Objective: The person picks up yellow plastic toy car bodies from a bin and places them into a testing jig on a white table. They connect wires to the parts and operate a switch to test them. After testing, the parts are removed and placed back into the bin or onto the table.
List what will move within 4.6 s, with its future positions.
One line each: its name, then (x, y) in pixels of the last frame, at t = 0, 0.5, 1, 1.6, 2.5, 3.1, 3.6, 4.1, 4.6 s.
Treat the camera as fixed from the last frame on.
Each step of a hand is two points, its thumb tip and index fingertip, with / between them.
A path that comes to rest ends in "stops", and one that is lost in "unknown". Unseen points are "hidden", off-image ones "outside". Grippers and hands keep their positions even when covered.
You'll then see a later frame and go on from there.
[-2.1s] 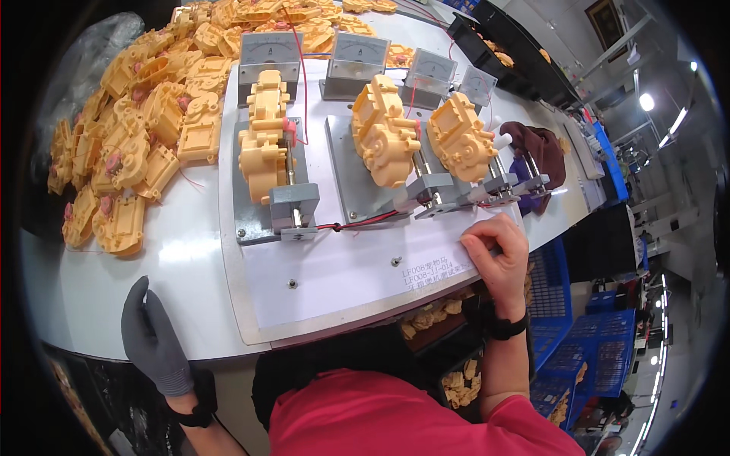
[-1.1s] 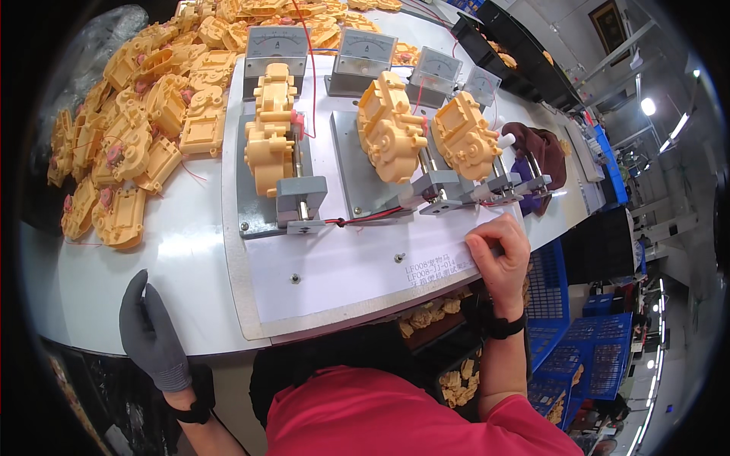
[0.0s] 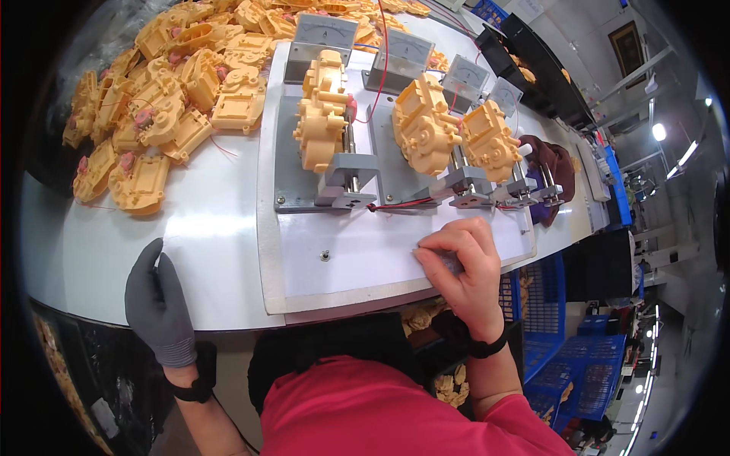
right hand: (421, 253)/(430, 245) (418, 254)/(429, 248) (420, 252)/(431, 245) (361, 292)/(362, 259) (353, 264)/(350, 255) (350, 265)/(348, 252) stops

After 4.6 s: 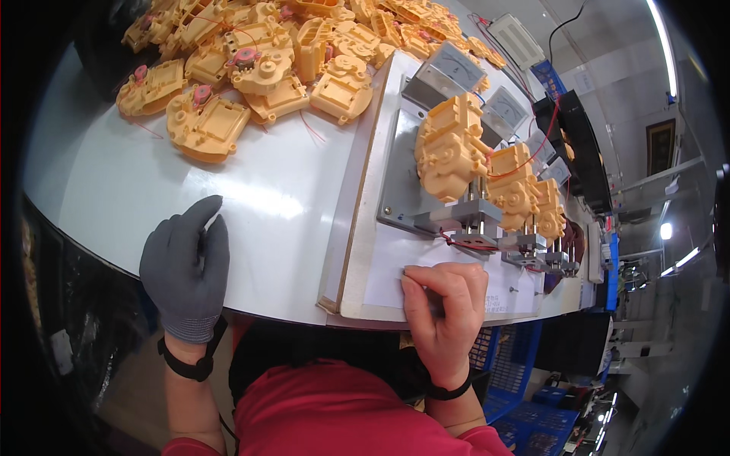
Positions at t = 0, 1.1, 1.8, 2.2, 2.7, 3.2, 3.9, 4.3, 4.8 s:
left hand: (210, 225)/(214, 202) (198, 216)/(201, 194) (200, 212)/(202, 192) (198, 214)/(200, 192) (199, 214)/(200, 192) (192, 216)/(192, 193) (189, 211)/(189, 191) stops
right hand: (402, 281)/(413, 273) (396, 277)/(405, 273) (403, 275)/(410, 269) (400, 275)/(408, 269) (475, 274)/(483, 263) (466, 289)/(472, 283) (507, 297)/(510, 290) (507, 288)/(508, 287) (504, 290)/(507, 286)

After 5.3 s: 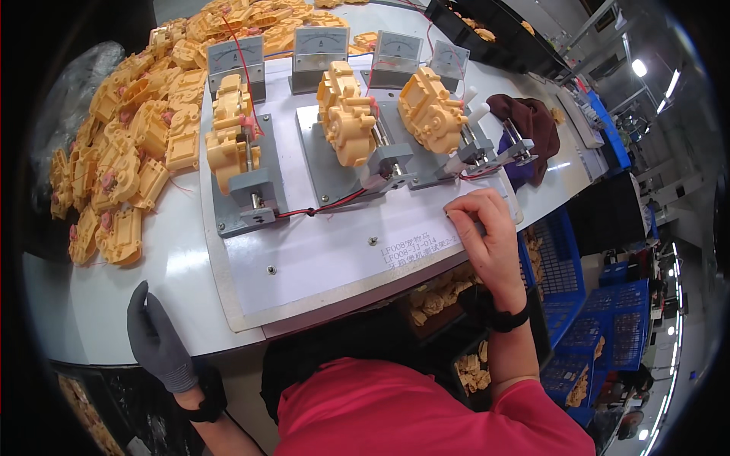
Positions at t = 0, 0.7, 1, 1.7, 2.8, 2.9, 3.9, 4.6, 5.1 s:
left hand: (149, 300)/(143, 286) (149, 297)/(143, 282) (147, 296)/(142, 282) (175, 316)/(169, 295) (262, 290)/(259, 265) (262, 290)/(259, 265) (271, 286)/(263, 265) (261, 290)/(256, 270) (249, 298)/(243, 283)
right hand: (453, 215)/(453, 209) (466, 211)/(463, 202) (454, 212)/(453, 206) (388, 235)/(387, 226) (374, 247)/(380, 239) (373, 248)/(379, 238) (451, 222)/(456, 208) (382, 240)/(382, 226) (369, 242)/(370, 224)

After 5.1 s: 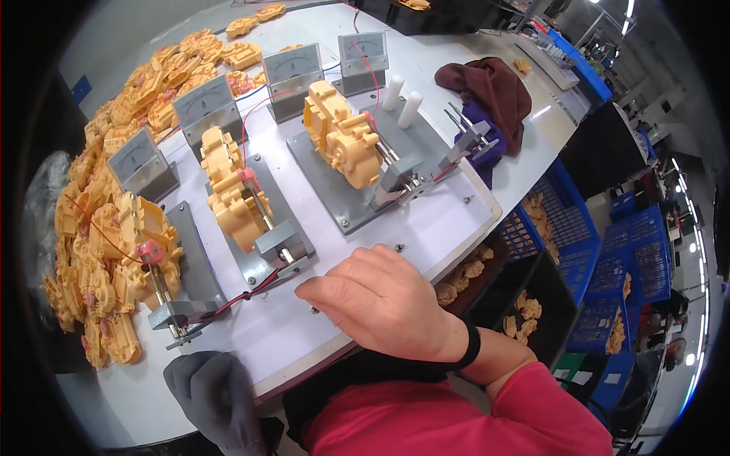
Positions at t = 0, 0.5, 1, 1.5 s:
left hand: (233, 373)/(222, 363) (230, 370)/(220, 359) (244, 362)/(234, 354) (234, 367)/(225, 358)
right hand: (320, 300)/(308, 290) (322, 296)/(312, 288) (341, 313)/(363, 310) (329, 326)/(354, 318)

